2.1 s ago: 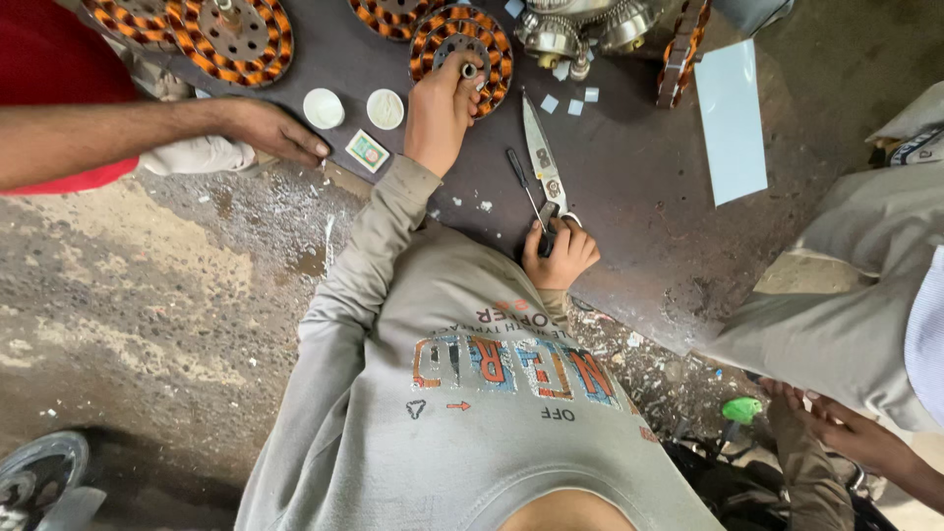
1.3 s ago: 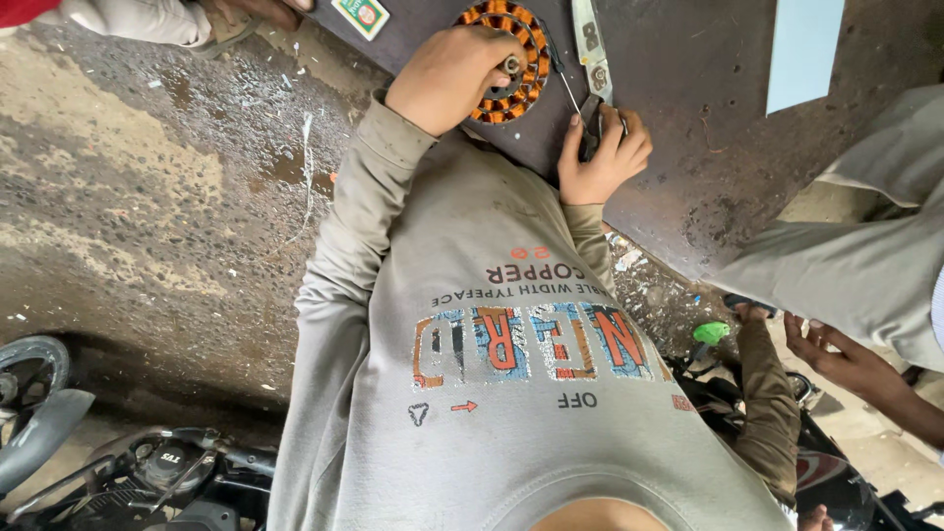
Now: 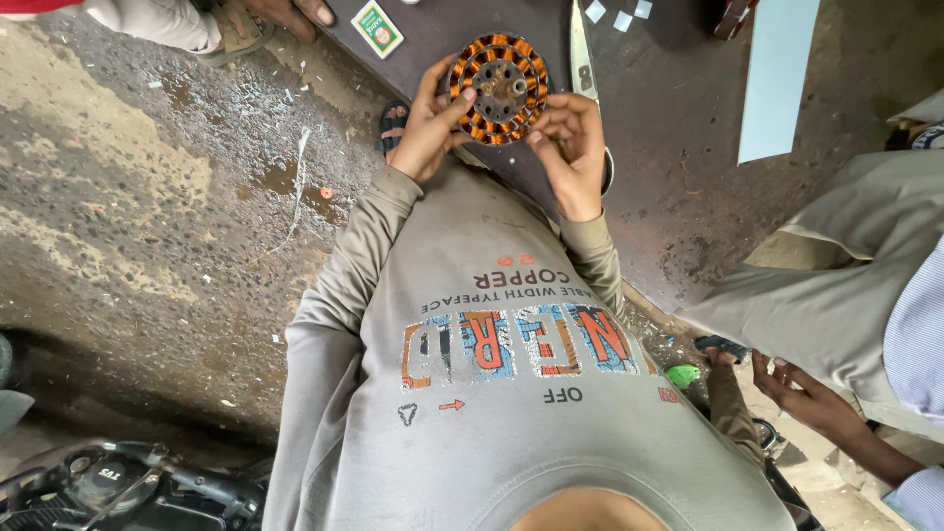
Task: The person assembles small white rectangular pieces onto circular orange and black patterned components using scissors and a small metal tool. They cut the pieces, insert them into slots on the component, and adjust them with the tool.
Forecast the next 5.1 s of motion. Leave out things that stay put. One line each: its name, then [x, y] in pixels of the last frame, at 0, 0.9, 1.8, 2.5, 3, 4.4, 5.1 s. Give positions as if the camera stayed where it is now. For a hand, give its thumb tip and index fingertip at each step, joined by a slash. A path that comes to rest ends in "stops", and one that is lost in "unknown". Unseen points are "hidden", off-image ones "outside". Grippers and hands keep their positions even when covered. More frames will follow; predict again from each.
round orange and black copper-wound stator: [497, 90] [492, 91] [527, 86] [527, 86] [527, 86] [479, 70] [482, 81]
thin copper wire strands: hidden hidden [500, 109] [534, 107] [560, 106] hidden [508, 52]
left hand: [469, 95]/[455, 61] [492, 125]/[496, 62] [490, 122]/[500, 107] [538, 145]/[547, 122] [500, 103]/[506, 93] [471, 108]/[453, 46] [506, 92]/[492, 79]
right hand: [533, 130]/[549, 93] [506, 143]/[514, 84] [520, 113]/[511, 87] [525, 120]/[515, 122] [691, 56]/[642, 89] [482, 74]/[500, 21] [514, 28]/[516, 18]

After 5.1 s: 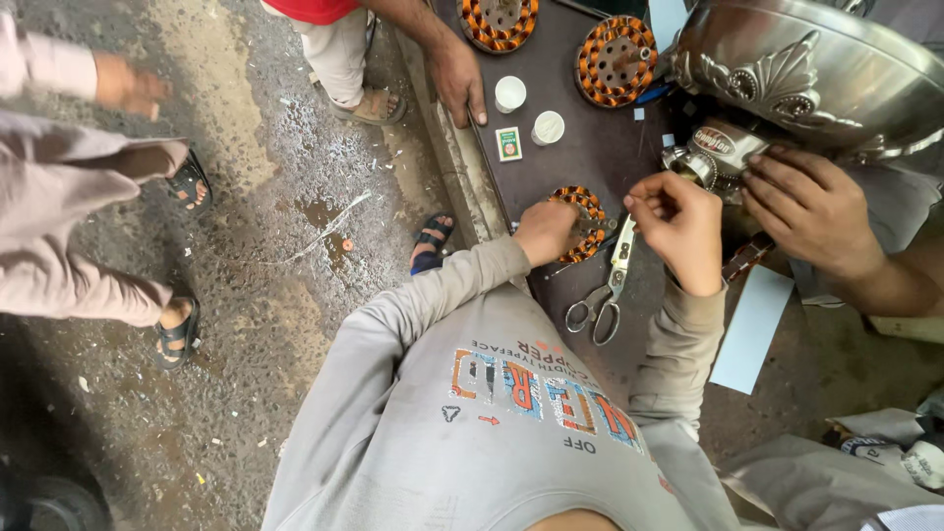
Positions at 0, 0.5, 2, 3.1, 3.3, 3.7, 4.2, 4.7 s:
round orange and black copper-wound stator: [571, 224] [567, 224] [615, 202] stops
thin copper wire strands: [605, 215] [623, 245] [627, 230] [633, 226] [654, 239] [631, 226] [624, 227] [631, 220]
left hand: [579, 240]/[573, 227] [565, 231]/[562, 229] [595, 220]/[600, 219] [614, 219]/[619, 217] [615, 229]/[618, 224] [615, 226]/[620, 221] [612, 224]/[618, 219] [605, 229]/[612, 222]
right hand: [629, 203]/[634, 198] [694, 252]/[712, 245] [724, 226]/[696, 224] [885, 282]/[889, 282] [697, 291]/[709, 283] [647, 234]/[653, 235] [638, 228]/[643, 230] [642, 224]/[646, 227]

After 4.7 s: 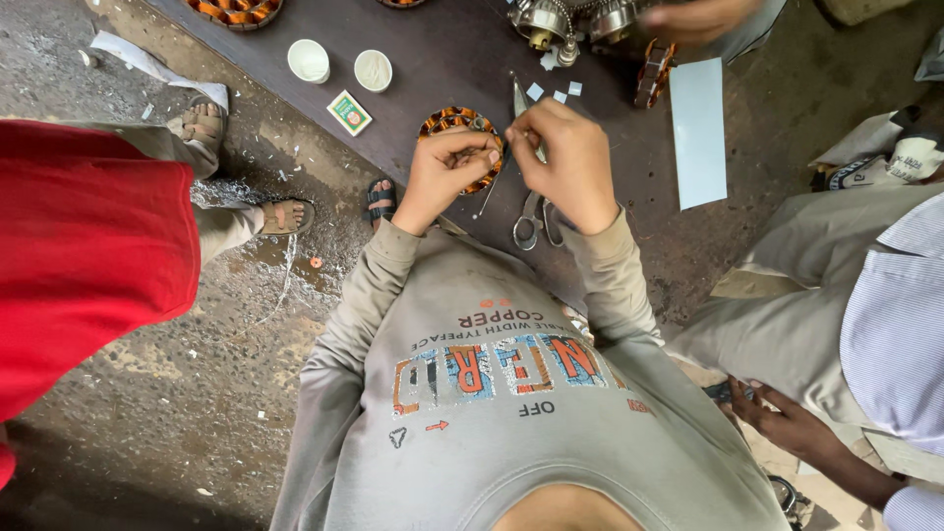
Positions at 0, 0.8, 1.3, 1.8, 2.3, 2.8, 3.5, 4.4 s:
large metal scissors: [534, 159] [534, 159] [534, 159] [525, 197] [575, 238] [546, 226] [545, 216] [552, 200]
thin copper wire strands: [503, 145] [508, 144] [503, 98] [486, 115] [502, 123] [493, 127] [488, 126] hidden
left hand: [490, 163]/[493, 151] [489, 150]/[492, 145] [465, 131]/[475, 116] [469, 132]/[473, 121] [483, 133]/[474, 103] [475, 140]/[471, 121] [474, 140]/[476, 130] [471, 147]/[478, 137]
right hand: [508, 149]/[514, 149] [558, 136]/[559, 141] [524, 242]/[544, 223] [535, 259]/[555, 250] [562, 279]/[594, 282] [553, 264]/[600, 259] [556, 258]/[603, 240] [564, 242]/[608, 227]

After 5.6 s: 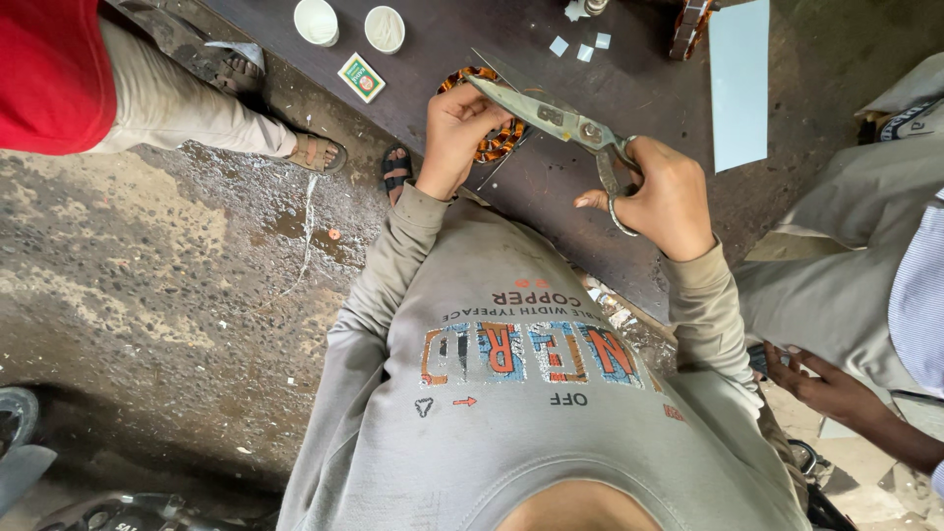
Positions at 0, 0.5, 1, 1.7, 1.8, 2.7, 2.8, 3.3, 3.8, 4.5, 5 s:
large metal scissors: [581, 130] [579, 130] [608, 186] [593, 158] stops
small white sleeve tube: hidden hidden hidden hidden hidden hidden hidden [498, 5] [532, 150] [517, 162] [510, 160]
left hand: [505, 109]/[511, 96] [511, 111]/[516, 101] [464, 57]/[465, 38] [476, 162]/[473, 151] [478, 164]/[474, 154] [470, 200]/[471, 191] [471, 201]/[472, 191] [483, 185]/[485, 176] [487, 170]/[487, 157] stops
right hand: [576, 210]/[635, 173] [564, 201]/[622, 177] [583, 223]/[614, 249] [563, 209]/[585, 203] [546, 183]/[564, 179] [412, 53]/[401, 45] [400, 49]/[393, 41] [501, 24]/[515, 7] [525, 155]/[541, 146] [513, 165]/[527, 159] [508, 166]/[521, 160]

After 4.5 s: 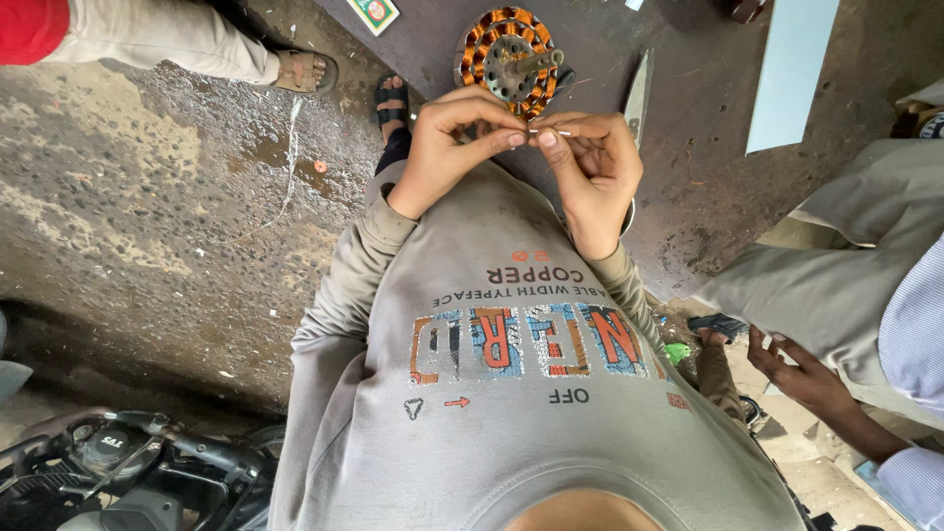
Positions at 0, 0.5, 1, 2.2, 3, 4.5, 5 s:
small white sleeve tube: [552, 133] [540, 128] [530, 122] [513, 133] hidden hidden hidden
left hand: [517, 139]/[520, 126] [520, 137]/[518, 118] [508, 138]/[514, 131] [502, 141]/[509, 130] [495, 137]/[493, 124] [487, 141]/[487, 118] [494, 135]/[494, 111]
right hand: [547, 136]/[563, 131] [539, 136]/[555, 131] [542, 126]/[555, 124] [515, 124]/[531, 123] outside outside unknown

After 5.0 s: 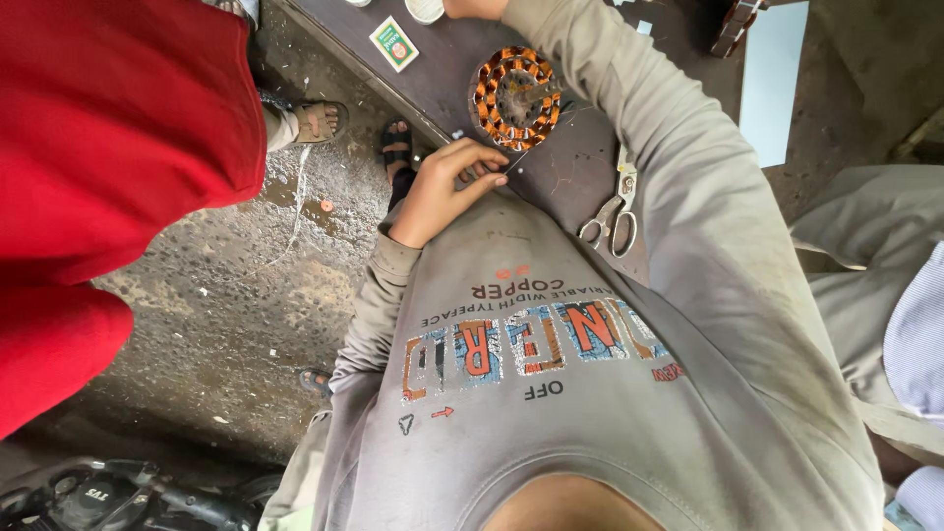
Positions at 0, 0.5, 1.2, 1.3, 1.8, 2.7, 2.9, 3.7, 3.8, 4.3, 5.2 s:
left hand: [503, 179]/[501, 158] [513, 176]/[511, 160] [477, 142]/[471, 133] [477, 142]/[472, 133] [510, 150]/[508, 139] [524, 156]/[524, 144] [524, 155]/[524, 145] [521, 158]/[533, 129] [523, 160]/[538, 129] [522, 164]/[535, 136] [510, 154]/[512, 137]

